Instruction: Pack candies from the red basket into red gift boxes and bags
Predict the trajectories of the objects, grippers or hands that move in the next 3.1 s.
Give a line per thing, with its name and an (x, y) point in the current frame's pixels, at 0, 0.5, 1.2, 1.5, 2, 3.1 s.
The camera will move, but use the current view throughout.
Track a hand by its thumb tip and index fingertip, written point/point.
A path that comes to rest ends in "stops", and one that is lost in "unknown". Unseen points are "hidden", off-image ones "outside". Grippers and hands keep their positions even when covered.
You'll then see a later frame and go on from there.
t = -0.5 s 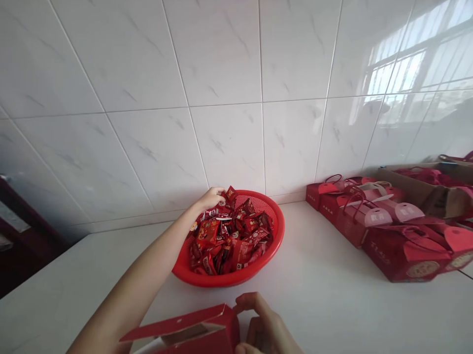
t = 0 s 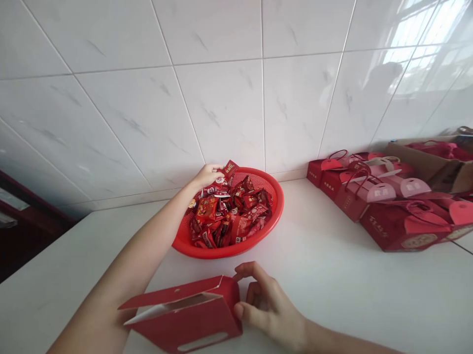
handful of red wrapped candies: (225, 174) (224, 171) (216, 184) (206, 202) (203, 212) (209, 206)
left hand: (226, 176)/(229, 172) (223, 172)/(226, 168) (218, 176)/(219, 177) (212, 186)/(213, 184) (207, 202)/(208, 194) (214, 192)/(219, 185)
right hand: (233, 311)/(235, 281) (233, 311)/(236, 280) (233, 304)/(235, 278) (234, 297)/(236, 274) (243, 287)/(242, 276) (225, 199)/(230, 193)

